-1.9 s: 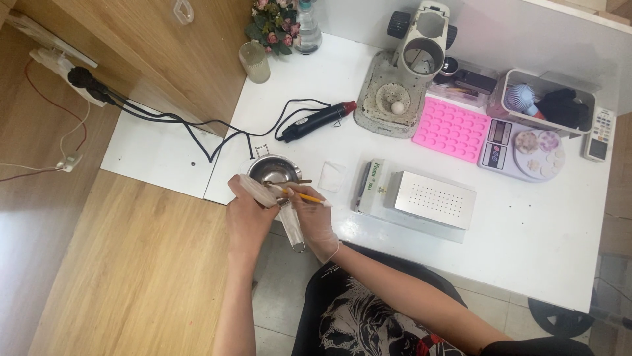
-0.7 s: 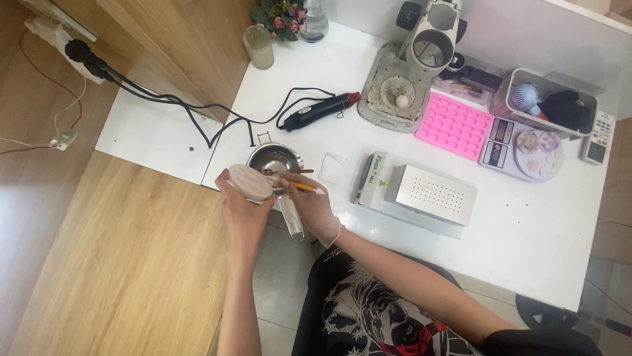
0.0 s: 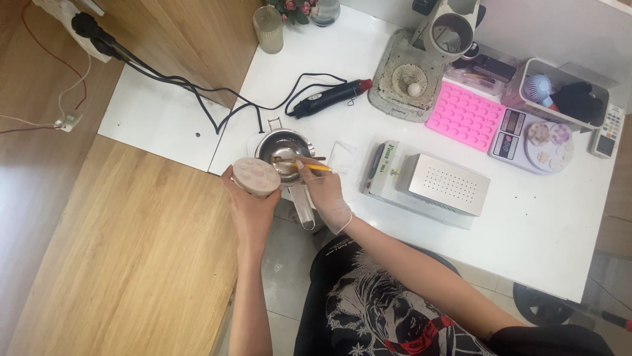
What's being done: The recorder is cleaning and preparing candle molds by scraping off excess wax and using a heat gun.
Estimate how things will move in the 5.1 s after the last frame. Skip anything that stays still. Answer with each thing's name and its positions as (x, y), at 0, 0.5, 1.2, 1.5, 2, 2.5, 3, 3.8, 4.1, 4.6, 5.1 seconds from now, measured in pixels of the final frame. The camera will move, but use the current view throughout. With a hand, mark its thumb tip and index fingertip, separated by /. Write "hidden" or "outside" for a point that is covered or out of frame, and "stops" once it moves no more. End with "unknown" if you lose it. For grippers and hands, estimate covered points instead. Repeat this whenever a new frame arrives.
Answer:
round translucent silicone flower mold: (256, 176) (254, 174) (252, 186) (305, 192) (440, 192) (429, 201) (454, 181) stops
yellow sculpting tool with white tips: (309, 166) (310, 168) (344, 172) (366, 173) (503, 206) (466, 197) (334, 182) (324, 191) (324, 192) (326, 194) (342, 166)
left hand: (280, 185)/(231, 164) (278, 184)/(232, 165) (279, 195)/(232, 177) (328, 209)/(284, 177) (459, 221)/(439, 174) (447, 224)/(417, 192) (297, 206)/(306, 207) (302, 194)/(317, 205) stops
right hand: (297, 167)/(294, 162) (301, 164)/(296, 162) (346, 161)/(340, 173) (371, 165)/(363, 176) (501, 207)/(486, 197) (485, 185)/(453, 188) (332, 176)/(332, 184) (319, 191)/(317, 186) (320, 194)/(318, 189) (323, 195)/(321, 190) (344, 159)/(333, 164)

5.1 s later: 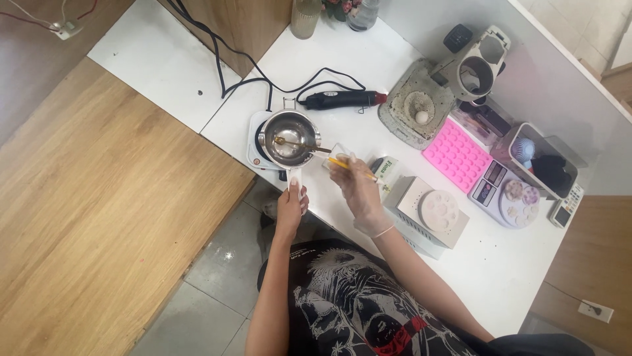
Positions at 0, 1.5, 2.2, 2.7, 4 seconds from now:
round translucent silicone flower mold: (439, 211) (439, 211) (439, 211) (439, 211) (443, 223)
yellow sculpting tool with white tips: (347, 166) (320, 181) (336, 192) (562, 212) (489, 179)
steel melting pot with white handle: (289, 138) (290, 136) (292, 135) (313, 145) (313, 145)
left hand: (295, 180)/(304, 196) (294, 178)/(304, 194) (292, 177)/(302, 193) (297, 180)/(281, 175) (499, 262)/(482, 236)
right hand: (352, 160)/(338, 162) (316, 174)/(318, 170) (332, 187)/(335, 177) (540, 212)/(534, 220) (470, 214)/(464, 215)

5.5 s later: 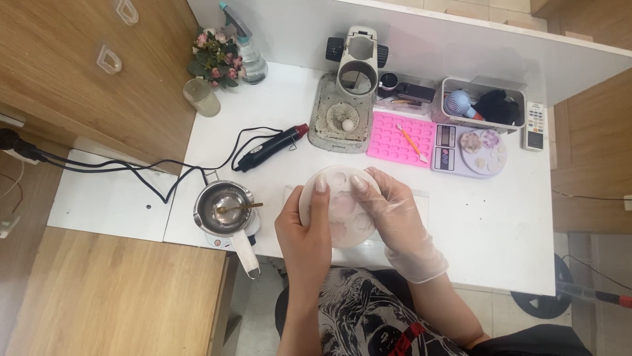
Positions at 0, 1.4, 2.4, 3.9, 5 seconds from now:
round translucent silicone flower mold: (341, 206) (308, 206) (273, 222) (268, 218) (241, 208)
left hand: (319, 183)/(336, 189) (279, 191)/(297, 186) (242, 209)/(251, 210) (236, 213)/(256, 207) (221, 212)/(236, 212)
right hand: (357, 180)/(346, 175) (322, 178)/(300, 180) (272, 199)/(271, 202) (267, 204)/(266, 198) (252, 219)/(240, 196)

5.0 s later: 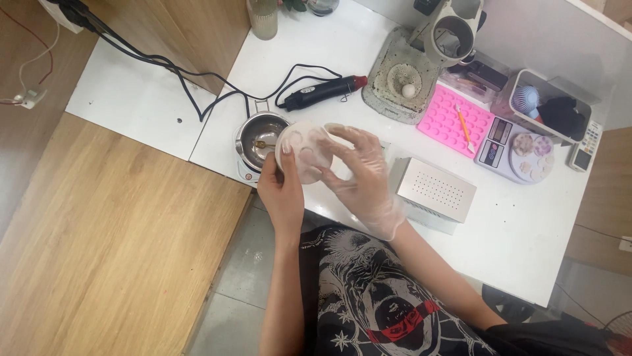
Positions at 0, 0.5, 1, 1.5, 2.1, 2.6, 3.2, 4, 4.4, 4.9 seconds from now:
round translucent silicone flower mold: (304, 152) (298, 150) (283, 152) (225, 171) (280, 161) (358, 167) (369, 187) (365, 170) (368, 177) (368, 182)
left hand: (286, 151)/(297, 155) (286, 150)/(292, 160) (267, 153)/(277, 160) (205, 178)/(225, 178) (252, 166)/(269, 163) (336, 169)/(343, 161) (353, 189)/(360, 175) (347, 168)/(347, 180) (351, 178)/(352, 181) (359, 185)/(352, 183)
right hand: (318, 167)/(321, 139) (306, 162)/(307, 150) (307, 155)/(311, 147) (278, 149)/(286, 146) (325, 139)/(319, 122) (374, 161)/(373, 139) (399, 177)/(378, 143) (389, 190)/(405, 158) (381, 199)/(396, 149) (387, 204)/(398, 154)

